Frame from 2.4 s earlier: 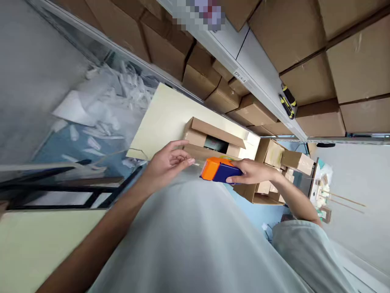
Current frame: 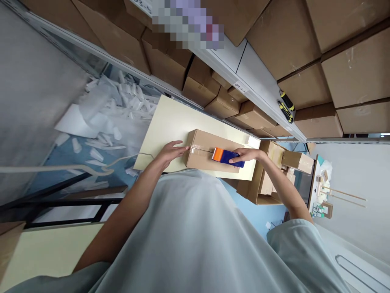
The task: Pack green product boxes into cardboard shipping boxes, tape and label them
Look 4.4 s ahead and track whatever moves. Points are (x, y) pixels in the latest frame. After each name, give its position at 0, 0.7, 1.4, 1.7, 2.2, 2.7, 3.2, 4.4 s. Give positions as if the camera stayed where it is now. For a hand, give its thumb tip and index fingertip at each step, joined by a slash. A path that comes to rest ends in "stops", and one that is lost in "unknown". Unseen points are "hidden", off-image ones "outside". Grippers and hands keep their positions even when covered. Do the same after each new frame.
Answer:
orange and blue tape dispenser: (228, 157) (229, 159) (233, 157) (239, 158) (261, 164) (256, 161) (252, 163) (266, 126)
long cardboard shipping box: (212, 151) (216, 153) (220, 153) (217, 152) (212, 151) (207, 150) (221, 153) (226, 156)
left hand: (191, 147)/(183, 143) (198, 161)/(191, 138) (216, 164)/(202, 137) (214, 163)/(198, 136) (215, 160)/(196, 137) (216, 159)/(196, 136) (247, 158)/(243, 146) (266, 142)/(270, 134)
right hand: (229, 166)/(234, 164) (229, 169)/(233, 166) (232, 164)/(236, 164) (238, 164)/(244, 164) (264, 169)/(263, 170) (253, 166)/(257, 167) (251, 166)/(254, 169) (262, 139)/(260, 133)

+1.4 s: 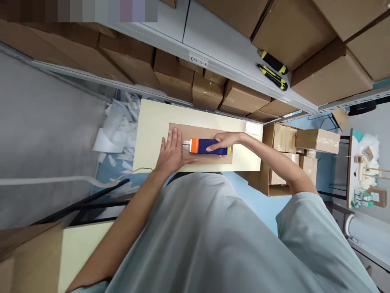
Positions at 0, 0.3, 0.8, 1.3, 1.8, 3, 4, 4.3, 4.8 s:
orange and blue tape dispenser: (209, 146) (218, 146) (252, 150) (252, 148) (248, 151) (246, 100) (217, 37) (220, 41) (220, 41)
left hand: (200, 158)/(180, 131) (199, 156)/(177, 131) (200, 154)/(175, 132) (202, 152)/(176, 131) (238, 146)/(233, 133) (243, 120)/(248, 109) (194, 124)/(196, 107) (166, 150)/(154, 139) (197, 144)/(165, 135)
right hand: (204, 155)/(217, 154) (214, 154)/(227, 153) (253, 156)/(258, 157) (248, 153)/(255, 154) (245, 154)/(251, 157) (243, 117)/(241, 111) (226, 57)/(231, 35) (228, 139)/(232, 126) (220, 145)/(235, 141)

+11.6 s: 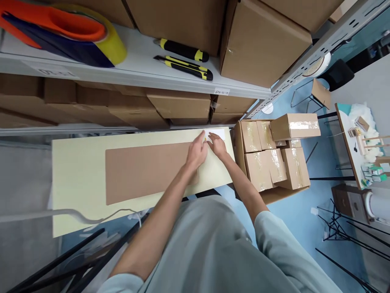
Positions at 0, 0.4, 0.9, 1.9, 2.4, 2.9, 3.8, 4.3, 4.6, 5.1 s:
white shipping label: hidden hidden hidden (230, 136) (231, 138) (234, 134) (233, 139) (239, 147) (188, 155) (135, 191)
left hand: (204, 142)/(204, 131) (208, 147)/(209, 135) (208, 147)/(210, 136) (216, 143)/(223, 134) (219, 142)/(223, 133) (220, 145)/(223, 135) (220, 145)/(224, 134) (229, 139)/(226, 135) (173, 146)/(189, 150) (124, 212)/(133, 196)
right hand: (208, 141)/(206, 137) (208, 141)/(206, 140) (211, 141)/(207, 141) (235, 143)/(233, 145) (235, 144)/(234, 147) (235, 138)/(233, 142) (239, 143)/(236, 146) (243, 152)/(238, 153) (199, 171)/(197, 169) (157, 177)/(157, 173)

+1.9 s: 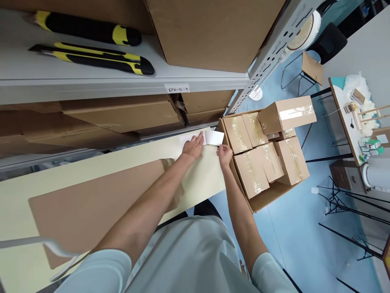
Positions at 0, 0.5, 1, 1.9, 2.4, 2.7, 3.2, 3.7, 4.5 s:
white shipping label: (214, 138) (215, 140) (217, 135) (218, 141) (222, 155) (149, 186) (60, 270) outside outside
left hand: (198, 149)/(205, 136) (201, 147)/(206, 135) (204, 151)/(206, 136) (204, 151)/(207, 136) (210, 144)/(207, 139) (112, 187)/(151, 176) outside/(69, 268) outside/(40, 276) unknown
right hand: (221, 145)/(219, 147) (221, 146)/(220, 149) (219, 140)/(218, 145) (226, 144)/(223, 148) (227, 161)/(222, 161) (169, 203)/(169, 198) (93, 241)/(100, 228) (19, 285)/(10, 268) outside

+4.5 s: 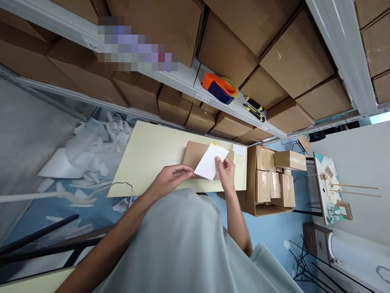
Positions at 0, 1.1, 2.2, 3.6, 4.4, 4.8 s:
white shipping label: (211, 161) (227, 164) (214, 163) (161, 167) (217, 162) (225, 163)
left hand: (195, 174)/(193, 174) (227, 172)/(220, 175) (211, 169)/(209, 172) (33, 96)/(24, 99) (215, 164)/(210, 167) (222, 164)/(215, 168)
right hand: (216, 157)/(214, 158) (228, 160)/(228, 157) (216, 167)/(215, 172) (172, 164)/(176, 174) (214, 178)/(209, 179) (220, 181)/(215, 181)

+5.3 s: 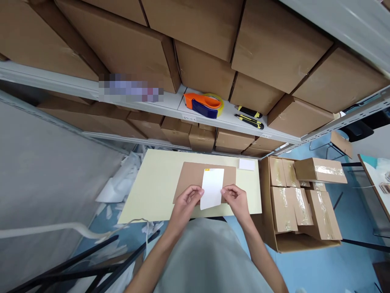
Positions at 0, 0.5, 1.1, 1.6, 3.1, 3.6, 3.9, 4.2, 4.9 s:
left hand: (204, 189)/(202, 194) (201, 188)/(197, 192) (202, 186)/(201, 189) (203, 184)/(202, 187) (203, 186)/(203, 189) (202, 196)/(200, 191) (208, 197)/(200, 189) (205, 195)/(200, 190) (207, 187)/(209, 173)
right hand: (221, 189)/(221, 192) (214, 192)/(216, 197) (217, 186)/(218, 191) (218, 185)/(217, 188) (219, 185)/(218, 188) (217, 196)/(220, 195) (212, 198)/(219, 194) (215, 197)/(220, 194) (212, 187)/(213, 175)

